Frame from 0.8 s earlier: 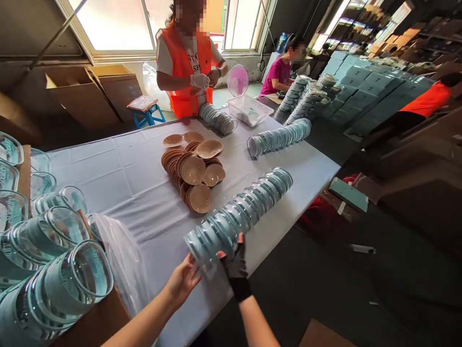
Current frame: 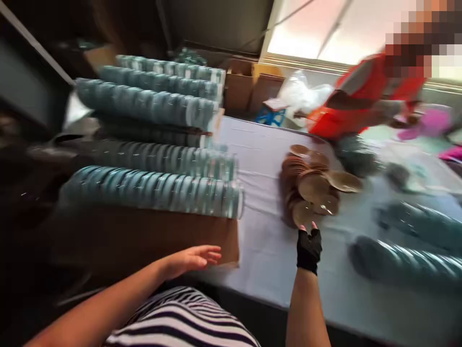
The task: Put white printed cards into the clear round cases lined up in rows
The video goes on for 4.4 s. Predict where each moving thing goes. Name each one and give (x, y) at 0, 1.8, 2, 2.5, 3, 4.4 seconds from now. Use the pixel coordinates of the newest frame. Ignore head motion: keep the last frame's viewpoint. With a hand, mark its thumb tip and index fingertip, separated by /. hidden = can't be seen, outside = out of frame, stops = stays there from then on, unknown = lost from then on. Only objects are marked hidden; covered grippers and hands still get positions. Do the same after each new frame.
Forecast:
row of clear round cases: (155, 191) (120, 205) (134, 209) (120, 210) (122, 214) (133, 212)
left hand: (205, 262)/(217, 249) (59, 222)/(83, 221) (47, 202)/(71, 195) (59, 195)/(76, 184) (62, 195)/(75, 184) (71, 191)/(83, 181)
right hand: (301, 226)/(310, 222) (95, 181)/(105, 182) (80, 181)/(97, 180) (80, 190)/(95, 187) (81, 191)/(92, 185) (72, 231)/(87, 234)

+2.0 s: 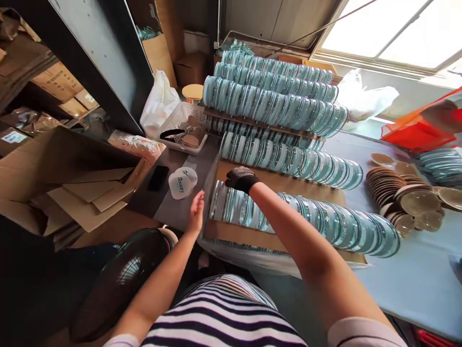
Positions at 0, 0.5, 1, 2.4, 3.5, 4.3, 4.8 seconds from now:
left hand: (203, 200)/(204, 193) (217, 195)/(218, 184) (216, 195)/(218, 184) (216, 190)/(216, 181) (234, 207)/(232, 193) (248, 215)/(254, 200) (250, 219)/(257, 204)
right hand: (223, 182)/(228, 181) (223, 191)/(226, 187) (224, 191)/(224, 185) (222, 229)/(226, 231) (235, 232)/(237, 232) (254, 214)/(252, 209) (264, 223)/(262, 221)

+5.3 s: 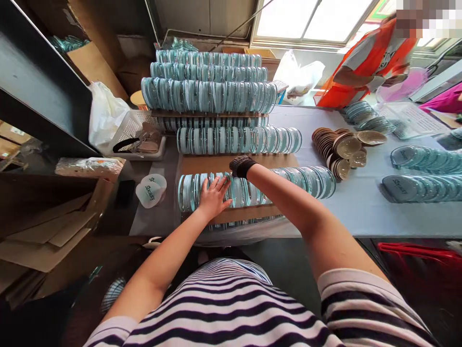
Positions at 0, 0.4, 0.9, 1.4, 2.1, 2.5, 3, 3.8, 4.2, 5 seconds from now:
left hand: (230, 200)/(231, 182) (231, 199)/(232, 182) (236, 201)/(238, 183) (247, 198)/(247, 182) (263, 200)/(263, 181) (262, 201)/(263, 182) (264, 201)/(264, 182) (278, 198)/(278, 180) (283, 198)/(282, 179) (292, 199)/(291, 182)
right hand: (234, 174)/(233, 171) (238, 194)/(238, 192) (252, 186)/(252, 187) (250, 187)/(249, 186) (267, 174)/(270, 174) unknown

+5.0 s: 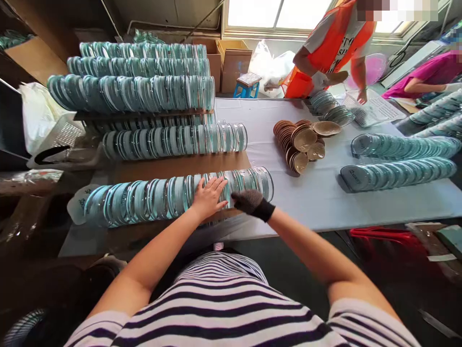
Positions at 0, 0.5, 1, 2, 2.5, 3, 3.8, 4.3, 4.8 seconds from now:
row of clear round cases: (184, 196) (182, 197) (179, 197) (178, 197) (175, 199) (172, 198) (206, 192) stops
stack of white printed cards: (79, 206) (79, 206) (79, 206) (79, 206) (79, 206) (79, 206) (79, 206) (79, 206) (98, 198)
left hand: (227, 200)/(227, 182) (232, 202)/(230, 181) (243, 197)/(242, 178) (243, 199)/(243, 178) (246, 199)/(246, 177) (257, 197)/(259, 177) (253, 204)/(259, 189) (78, 222)/(70, 219) (108, 205)/(95, 205)
right hand: (233, 198)/(232, 196) (250, 197)/(246, 194) (243, 175)/(240, 168) (247, 184)/(245, 183) (257, 199)/(255, 199) (256, 172)/(255, 169) (257, 223)/(254, 230) (109, 193)/(113, 196) (91, 193)/(99, 190)

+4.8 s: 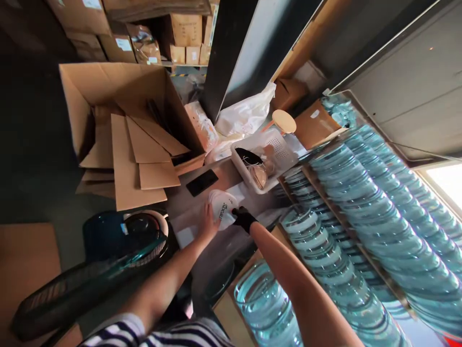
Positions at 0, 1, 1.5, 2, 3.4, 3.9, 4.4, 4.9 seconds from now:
stack of white printed cards: (222, 208) (223, 211) (218, 206) (220, 206) outside outside outside outside
left hand: (218, 219)/(212, 204) (224, 226)/(218, 208) (213, 209)/(208, 191) (216, 210)/(220, 200) unknown
right hand: (230, 210)/(232, 209) (230, 209)/(232, 208) (226, 210)/(223, 202) (227, 210)/(225, 203) outside outside outside outside

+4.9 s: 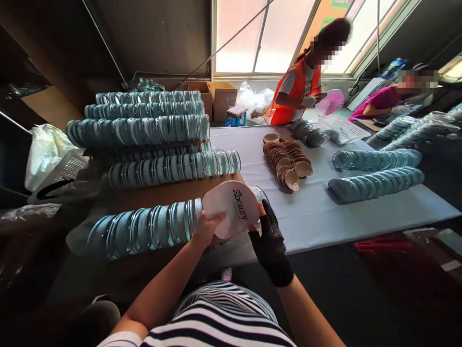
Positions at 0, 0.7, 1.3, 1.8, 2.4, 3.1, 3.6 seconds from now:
stack of white printed cards: (230, 209) (259, 174) (258, 178) (259, 179) (260, 180) (240, 179) (239, 181)
white printed card: hidden (282, 234) (263, 212) hidden hidden hidden hidden
white printed card: hidden hidden hidden hidden hidden (264, 235) (251, 215)
left hand: (227, 213)/(223, 207) (254, 176)/(254, 172) (254, 180)/(253, 176) (256, 181)/(251, 175) (259, 182)/(254, 177) (237, 183)/(235, 177) (237, 184)/(235, 179)
right hand: (249, 225)/(254, 207) (295, 244)/(291, 245) (270, 214)/(270, 216) (260, 211)/(257, 216) (283, 185)/(284, 177) (275, 247)/(271, 245) (255, 218)/(257, 221)

